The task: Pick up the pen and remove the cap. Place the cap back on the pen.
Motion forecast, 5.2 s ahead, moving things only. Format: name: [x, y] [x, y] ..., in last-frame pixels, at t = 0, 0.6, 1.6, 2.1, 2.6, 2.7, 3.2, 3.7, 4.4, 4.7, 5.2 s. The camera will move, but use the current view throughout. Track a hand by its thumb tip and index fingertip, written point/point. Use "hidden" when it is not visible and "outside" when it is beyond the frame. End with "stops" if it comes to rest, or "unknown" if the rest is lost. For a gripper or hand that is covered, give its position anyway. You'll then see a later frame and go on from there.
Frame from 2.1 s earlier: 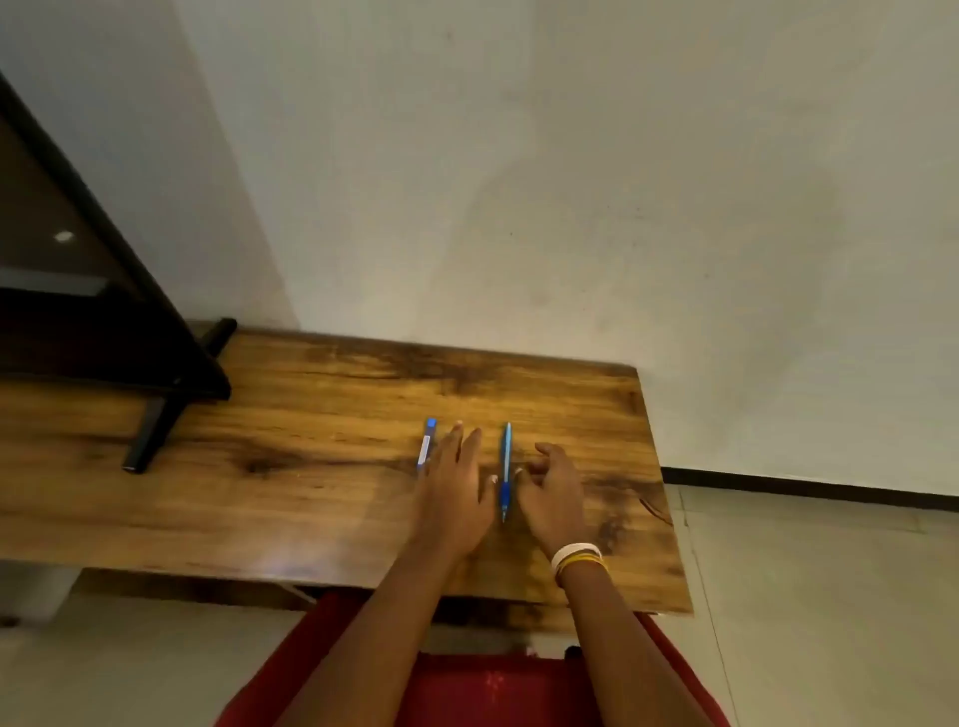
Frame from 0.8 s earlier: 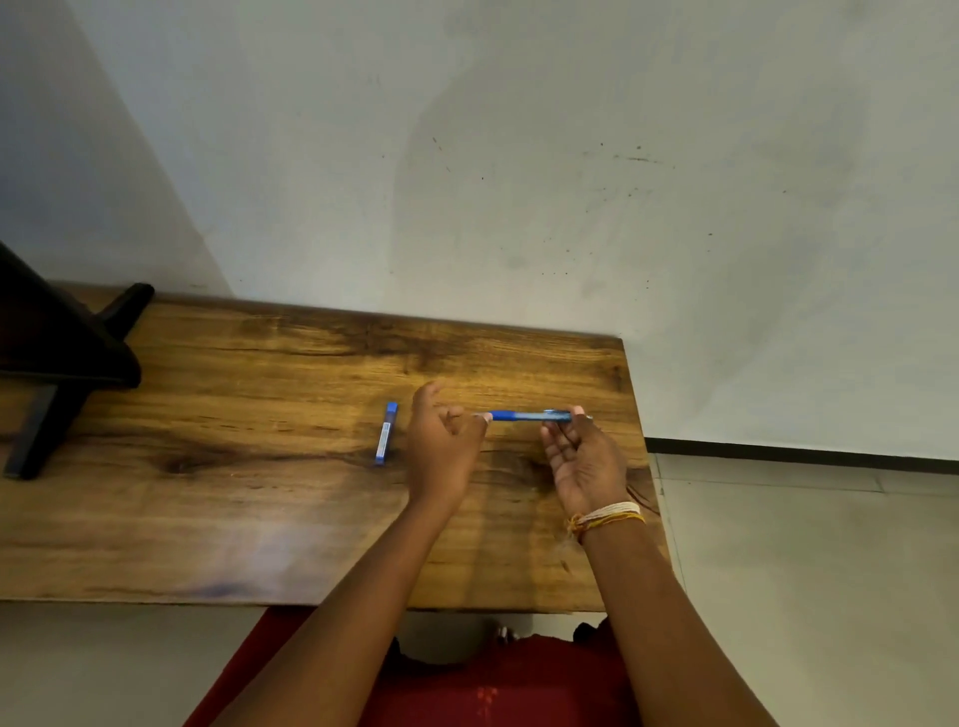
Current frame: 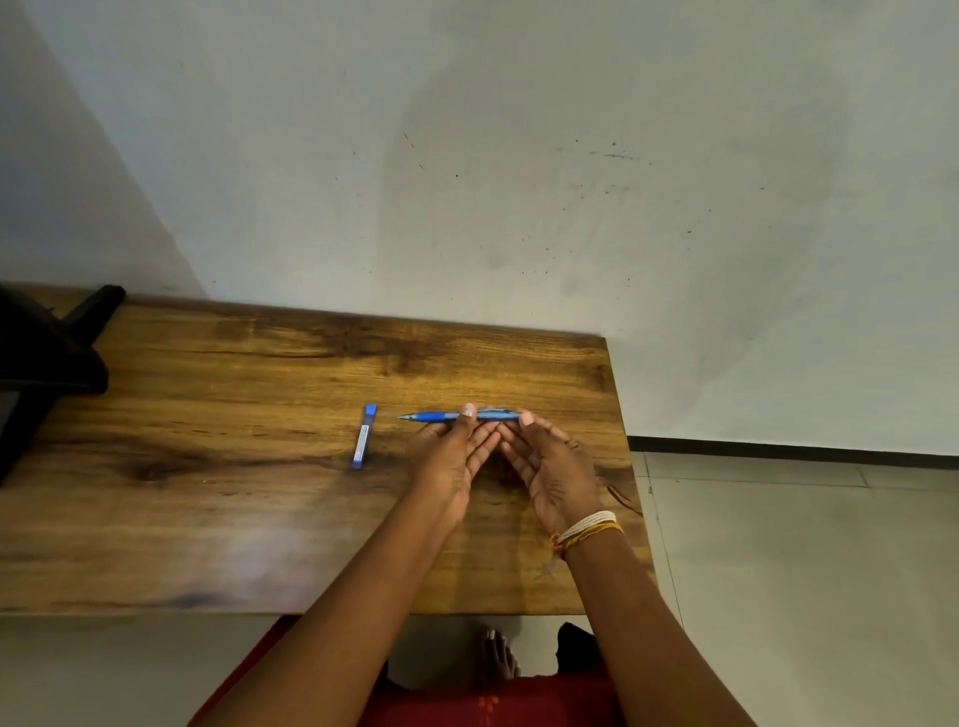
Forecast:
blue mechanical pencil: [465, 415] [454, 417] [440, 410] [437, 412] [440, 414] [447, 416] [483, 432] [478, 439] [465, 415] [429, 407] [429, 407]
pencil lead case with white label: [363, 438] [363, 438] [363, 438] [363, 438] [363, 438] [363, 438] [363, 438] [363, 438] [370, 427] [374, 422] [420, 422]
small blue lead case cap: [370, 409] [370, 409] [370, 409] [370, 409] [370, 409] [370, 409] [370, 409] [370, 409] [374, 412] [376, 413] [435, 412]
tiny white pencil eraser: hidden [510, 425] [496, 421] [495, 424] [523, 425] [529, 426] [554, 427] stops
left hand: [475, 408]/[484, 411] [469, 411]/[473, 416] [453, 400]/[452, 406] [448, 402]/[449, 406] [450, 404]/[453, 407] [457, 405]/[457, 408] [486, 422]/[481, 430] [484, 429]/[476, 437] [414, 407]/[413, 407] [387, 428]/[360, 418] [428, 423]/[419, 422]
right hand: [520, 417]/[513, 413] [545, 430]/[542, 429] [499, 454]/[501, 450] [490, 426]/[488, 425] [508, 425]/[501, 427] [522, 420]/[518, 420] [556, 424]/[557, 421] [513, 447]/[518, 449] [478, 431]/[500, 423] [471, 418]/[478, 412] [444, 411]/[441, 411]

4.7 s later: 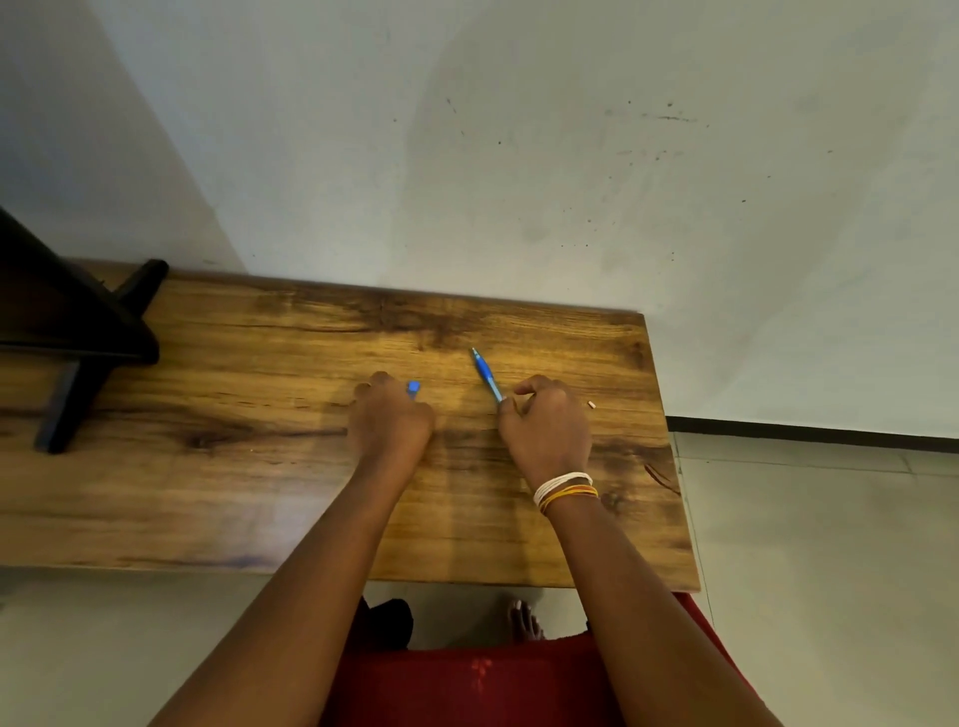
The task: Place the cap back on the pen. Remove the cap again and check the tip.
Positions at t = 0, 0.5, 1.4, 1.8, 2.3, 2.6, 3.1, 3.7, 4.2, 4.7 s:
pencil lead case with white label: [411, 396] [458, 396] [434, 381] [427, 383] [410, 383] [412, 378] [440, 383] [451, 375] [438, 373] [439, 370]
small blue lead case cap: [412, 387] [471, 387] [468, 384] [461, 386] [452, 383] hidden hidden hidden [599, 383] [599, 383]
left hand: [423, 402]/[396, 392] [465, 397]/[456, 396] [446, 370]/[445, 374] [442, 374]/[453, 379] [423, 371]/[443, 380] [429, 369]/[444, 380] [457, 375]/[465, 383] [467, 364]/[479, 376] [450, 363]/[455, 370] [452, 360]/[455, 372]
right hand: [508, 393]/[514, 388] [481, 386]/[477, 386] [468, 386]/[469, 383] [460, 387]/[462, 387] [455, 385]/[458, 383] [517, 365]/[520, 365] [592, 373]/[601, 377] [548, 380]/[535, 378] [485, 380]/[463, 383] [477, 385]/[460, 385]

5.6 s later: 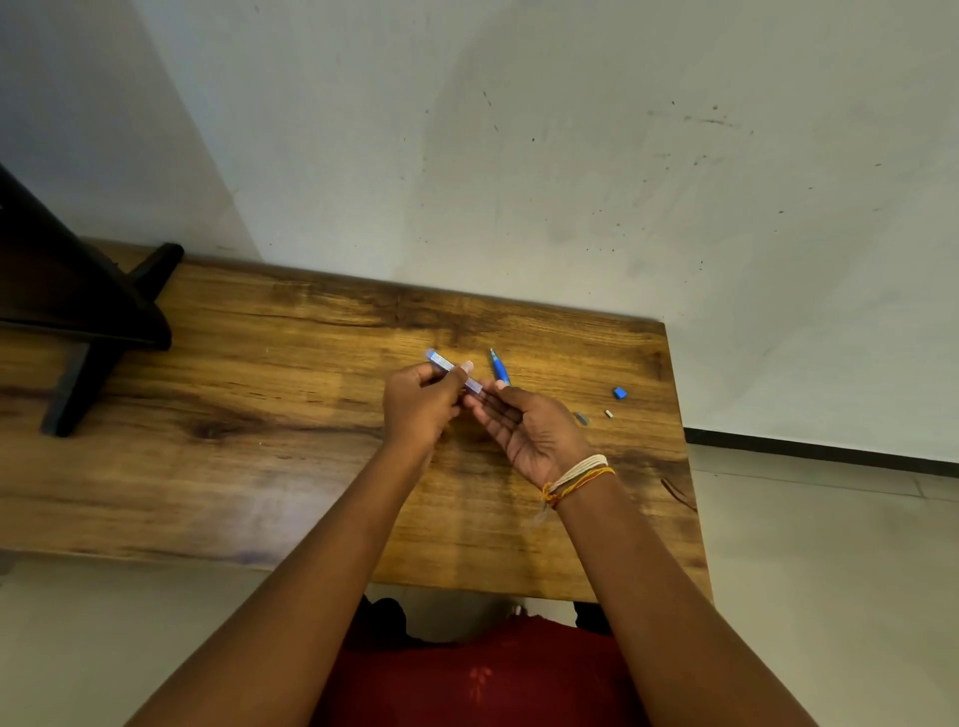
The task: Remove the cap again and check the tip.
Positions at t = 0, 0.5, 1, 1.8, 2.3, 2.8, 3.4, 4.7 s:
pencil lead case with white label: [454, 372] [448, 377] [441, 377] [431, 378] [446, 381] [453, 389] [448, 381] [438, 383]
thin dark pencil lead: [496, 402] [491, 393] [493, 390] [509, 376] hidden hidden hidden hidden
left hand: [467, 363]/[469, 370] [461, 368]/[464, 374] [457, 368]/[465, 375] [448, 369]/[456, 376] [440, 375]/[439, 371] [437, 385]/[434, 388] [466, 376]/[457, 366] [531, 392]/[504, 411]
right hand: [493, 386]/[476, 387] [493, 413]/[476, 386] [496, 391]/[482, 375] [519, 369]/[508, 363] [518, 374]/[506, 371] [530, 372]/[521, 370] [526, 373]/[516, 370] [565, 380]/[557, 383]

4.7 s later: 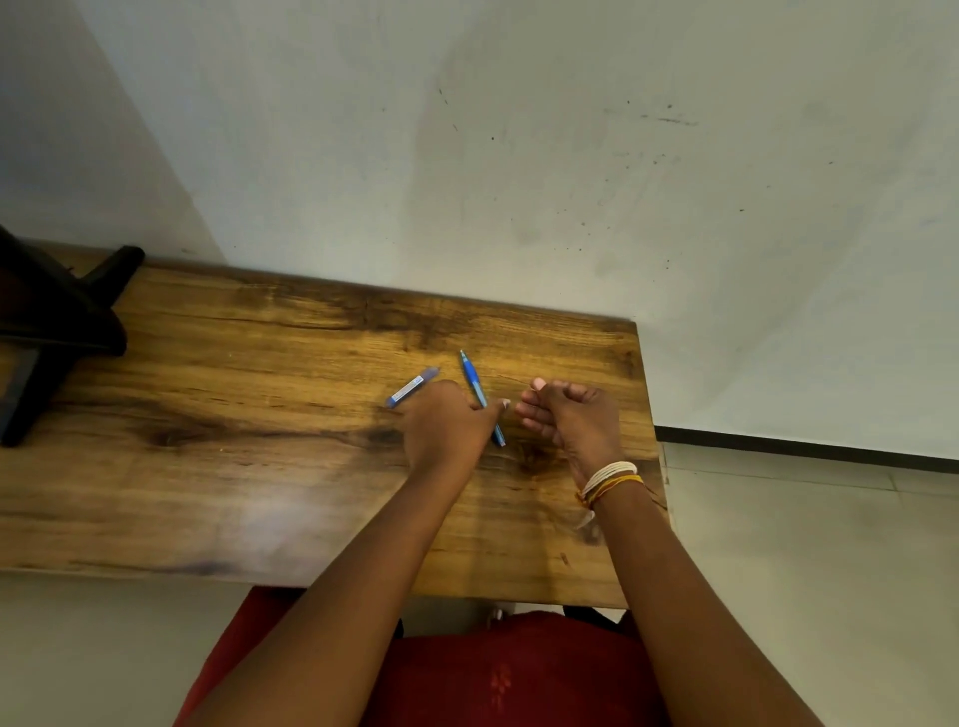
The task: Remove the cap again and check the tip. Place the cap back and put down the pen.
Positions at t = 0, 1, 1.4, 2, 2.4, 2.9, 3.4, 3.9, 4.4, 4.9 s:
blue mechanical pencil: [482, 399] [434, 339] [416, 337] [418, 336] [438, 348] [457, 360] [477, 360] [489, 358] stops
thin dark pencil lead: hidden hidden hidden [465, 349] [481, 347] [501, 345] [510, 341] [507, 338] [504, 334] hidden
left hand: [503, 394]/[476, 414] [446, 333]/[454, 338] [425, 330]/[434, 338] [430, 332]/[437, 339] [455, 343]/[461, 346] [474, 350]/[485, 356] [489, 350]/[502, 358] [495, 347]/[508, 355] stops
right hand: [536, 382]/[529, 384] [515, 344]/[510, 340] [490, 347]/[486, 341] [485, 349]/[479, 342] [489, 342]/[485, 335] [518, 335]/[502, 336] [565, 338]/[545, 343] [575, 387]/[570, 378] [542, 349]/[536, 294] [541, 363]/[509, 310]

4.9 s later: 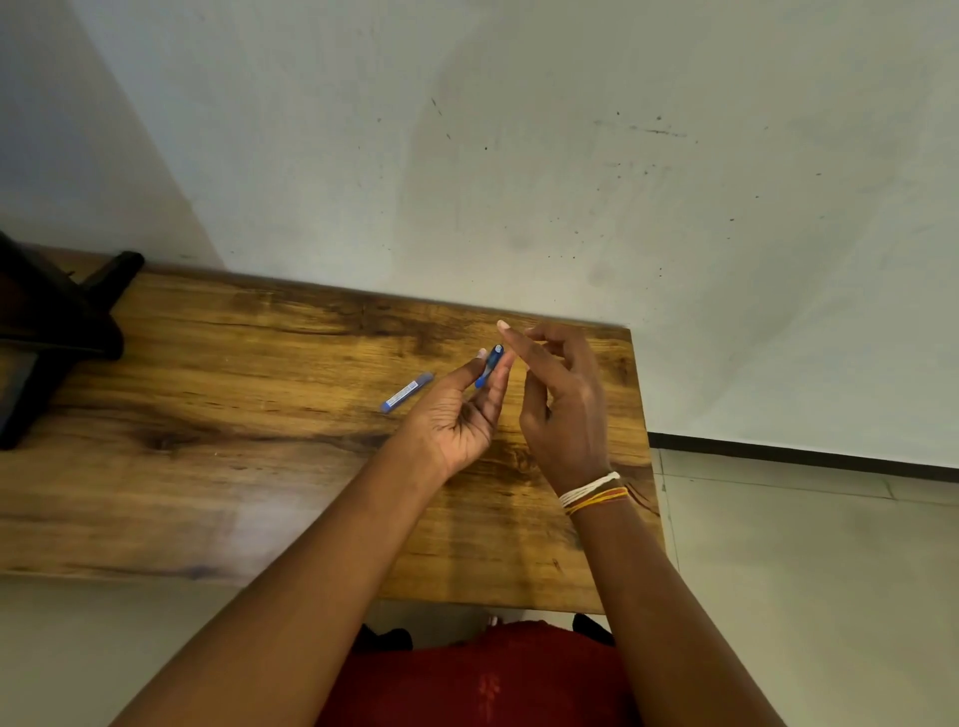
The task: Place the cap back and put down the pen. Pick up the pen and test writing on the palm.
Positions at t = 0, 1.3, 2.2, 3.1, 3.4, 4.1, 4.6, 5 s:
blue mechanical pencil: [489, 367] [496, 385] [466, 364] [454, 359] [456, 362] [449, 369] [440, 366] [434, 366]
small translucent blue pencil end cap: [547, 425] [547, 425] hidden hidden hidden hidden [505, 373] [499, 368]
tiny white pencil eraser: hidden hidden [514, 373] [507, 381] [511, 385] [501, 383] [496, 372] [489, 367]
left hand: [498, 356]/[507, 357] [513, 383]/[518, 390] [484, 360]/[489, 365] [477, 359]/[466, 358] [475, 360]/[467, 361] [469, 365]/[466, 364] [463, 363]/[466, 363] [458, 362]/[463, 364]
right hand: [541, 370]/[509, 317] [567, 412]/[573, 414] [518, 377]/[517, 365] [512, 383]/[509, 369] [512, 381]/[524, 357] [522, 396]/[523, 389] [510, 368]/[511, 363] [503, 368]/[504, 362]

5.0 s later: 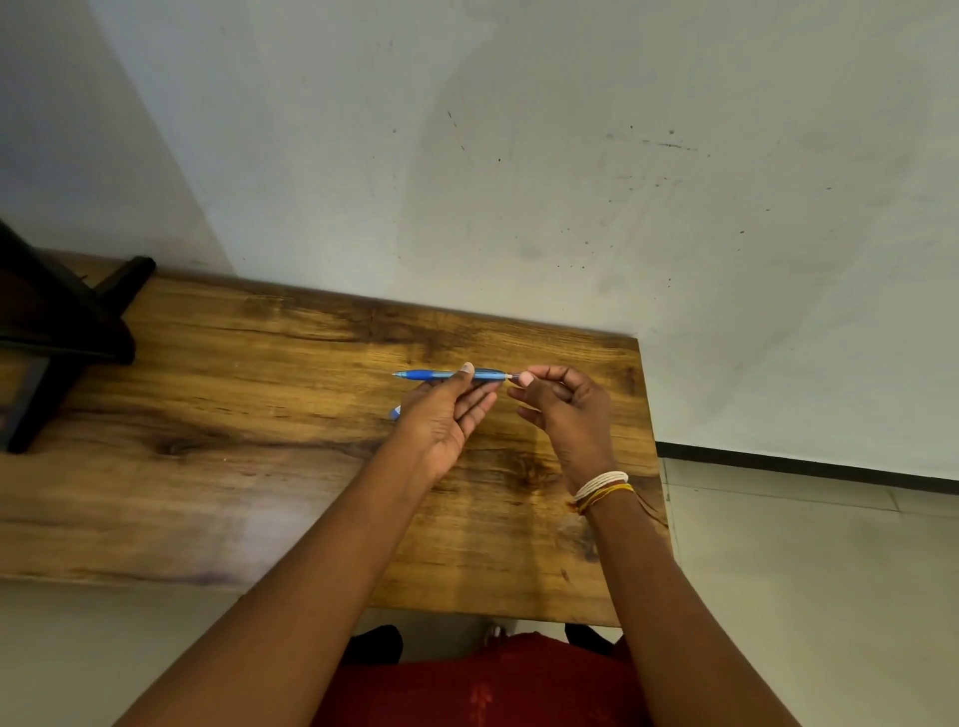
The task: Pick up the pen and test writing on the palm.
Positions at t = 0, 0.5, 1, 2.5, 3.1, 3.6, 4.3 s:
blue mechanical pencil: [453, 375] [462, 379] [493, 377] [586, 410] stops
small translucent blue pencil end cap: [518, 378] [521, 376] [549, 363] [639, 377] stops
left hand: [476, 371]/[482, 373] [489, 374]/[493, 374] [505, 380]/[505, 381] [486, 405]/[520, 440] [485, 397]/[523, 447] stops
right hand: [522, 377]/[524, 371] [524, 376]/[525, 369] [537, 364]/[524, 361] [644, 359]/[621, 402] [641, 362]/[623, 404] stops

